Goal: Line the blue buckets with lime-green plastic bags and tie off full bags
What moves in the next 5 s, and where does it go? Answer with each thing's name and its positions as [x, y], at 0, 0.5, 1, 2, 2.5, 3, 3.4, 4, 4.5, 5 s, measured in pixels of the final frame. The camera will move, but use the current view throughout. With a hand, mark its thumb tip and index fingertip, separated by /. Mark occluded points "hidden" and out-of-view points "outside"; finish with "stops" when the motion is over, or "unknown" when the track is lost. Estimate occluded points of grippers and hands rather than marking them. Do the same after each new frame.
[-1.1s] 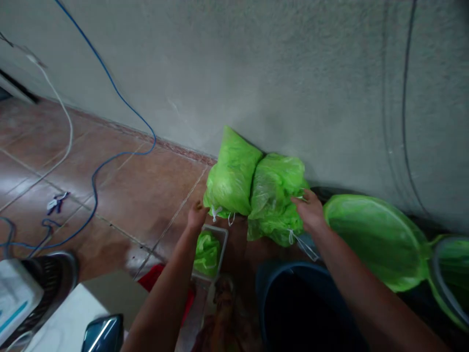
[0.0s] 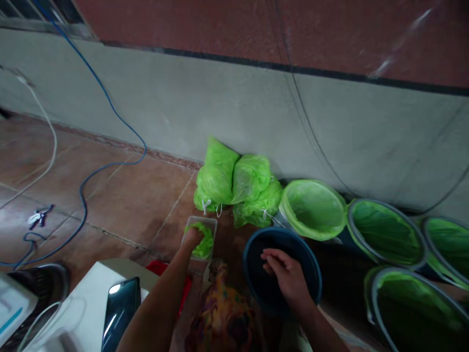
empty lime-green plastic bag: [202, 240] [231, 251] outside hidden hidden hidden hidden hidden outside outside
right hand: [267, 254]/[263, 253] [270, 319]/[285, 264] outside unknown

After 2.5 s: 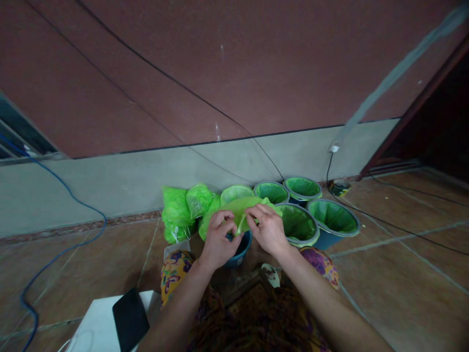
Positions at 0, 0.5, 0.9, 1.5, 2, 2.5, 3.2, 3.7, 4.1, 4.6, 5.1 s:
empty lime-green plastic bag: [243, 210] [276, 221] [290, 224] [256, 227] [247, 235] [230, 224] [233, 216] [230, 214] [228, 205] [253, 195] [247, 220]
left hand: [239, 232]/[235, 236] [248, 227]/[248, 217] [238, 226]/[242, 216] [228, 231]/[232, 225] [221, 223]/[224, 220] [178, 221]/[179, 218] [177, 227]/[179, 224] unknown
right hand: [249, 215]/[243, 216] [251, 218]/[246, 217] [242, 222]/[235, 221] [248, 220]/[244, 216] [249, 218]/[240, 214] [288, 231]/[280, 221] [291, 231]/[282, 218] [285, 237]/[283, 226] [295, 231]/[290, 229] [337, 215]/[329, 207] [265, 264]/[257, 264]

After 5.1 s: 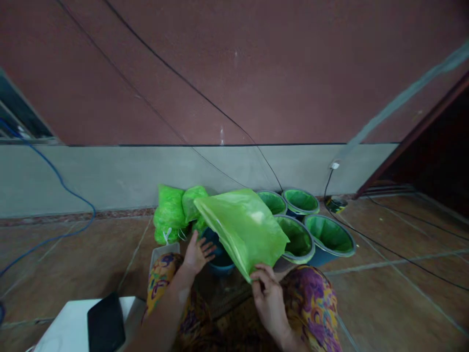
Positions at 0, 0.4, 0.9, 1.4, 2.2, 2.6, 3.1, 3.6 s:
empty lime-green plastic bag: [243, 230] [248, 252] [201, 257] [168, 293] [193, 281] [215, 268] [218, 260] [217, 256]
left hand: [194, 228]/[205, 233] [226, 243]/[225, 241] [175, 255]/[175, 242] [129, 286]/[127, 280] [123, 288]/[123, 271] [124, 272]/[126, 261] [149, 261]/[144, 239] [150, 257]/[154, 246]
right hand: [258, 280]/[250, 280] [215, 307]/[205, 307] unknown

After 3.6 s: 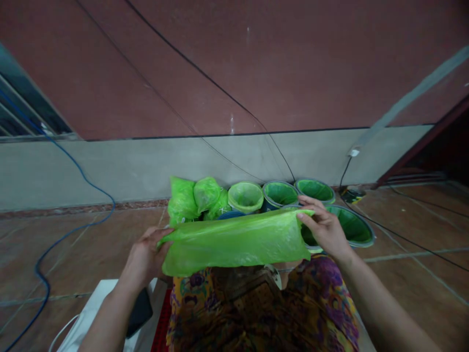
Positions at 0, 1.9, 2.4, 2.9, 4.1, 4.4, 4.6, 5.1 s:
empty lime-green plastic bag: [236, 242] [208, 287] [214, 267] [206, 269] [199, 281] [208, 243] [226, 232] [239, 232]
left hand: [172, 241]/[175, 232] [170, 297]/[173, 293] [161, 275]/[160, 273] [131, 253]/[145, 268] [180, 281]/[179, 279] [172, 245]/[174, 240] [203, 227]/[208, 222] [238, 226]/[240, 223]
right hand: [299, 213]/[296, 213] [251, 283]/[247, 280] [264, 253]/[262, 250] [267, 263]/[264, 268] unknown

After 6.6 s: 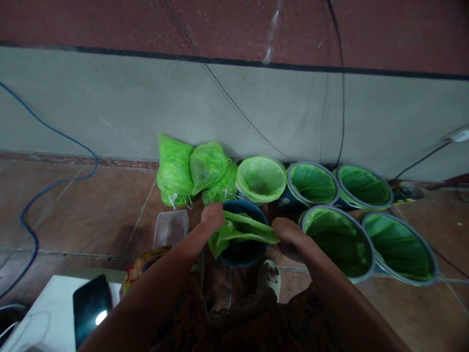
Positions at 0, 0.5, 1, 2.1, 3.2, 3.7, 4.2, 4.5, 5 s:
empty lime-green plastic bag: [238, 229] [236, 233] [248, 238] [250, 246] [243, 249] [244, 247] [241, 238] stops
left hand: [219, 215]/[222, 213] [235, 217]/[236, 218] [220, 212]/[221, 213] [219, 209]/[221, 210] [221, 210]/[222, 210] [227, 211]/[224, 213] [222, 212]/[217, 214] [229, 215]/[226, 215] [233, 216]/[232, 206]
right hand: [275, 235]/[274, 237] [252, 219]/[249, 221] [273, 226]/[272, 228] [274, 227]/[275, 218] [268, 225]/[271, 210] [265, 215]/[263, 219] unknown

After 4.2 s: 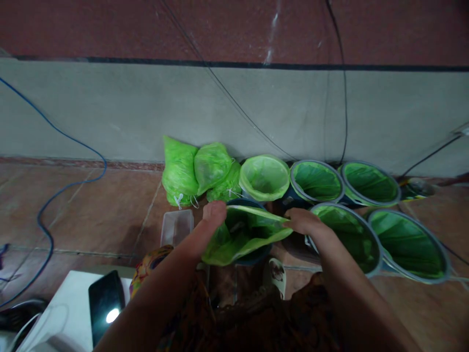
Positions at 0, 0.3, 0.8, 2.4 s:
empty lime-green plastic bag: [245, 236] [243, 236] [245, 235] [259, 240]
left hand: [226, 210]/[222, 212] [233, 212]/[231, 213] [238, 214]/[237, 205] [214, 203]/[217, 202]

